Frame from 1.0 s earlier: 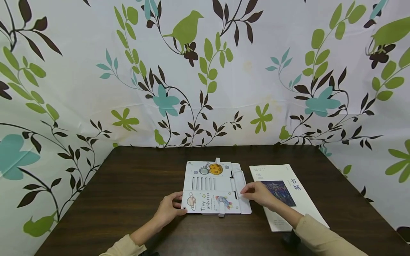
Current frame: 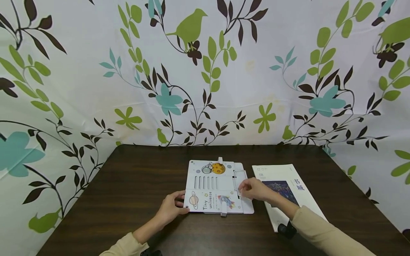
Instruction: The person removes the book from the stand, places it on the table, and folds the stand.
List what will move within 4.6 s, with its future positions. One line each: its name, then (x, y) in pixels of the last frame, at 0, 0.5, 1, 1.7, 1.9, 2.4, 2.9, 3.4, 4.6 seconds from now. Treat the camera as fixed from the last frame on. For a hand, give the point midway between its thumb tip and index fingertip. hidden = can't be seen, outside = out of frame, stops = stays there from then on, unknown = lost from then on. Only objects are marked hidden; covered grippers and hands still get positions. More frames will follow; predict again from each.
right hand: (239, 196) (224, 207) (223, 213) (222, 211) (222, 209) (222, 200) (226, 168) (221, 162) unknown

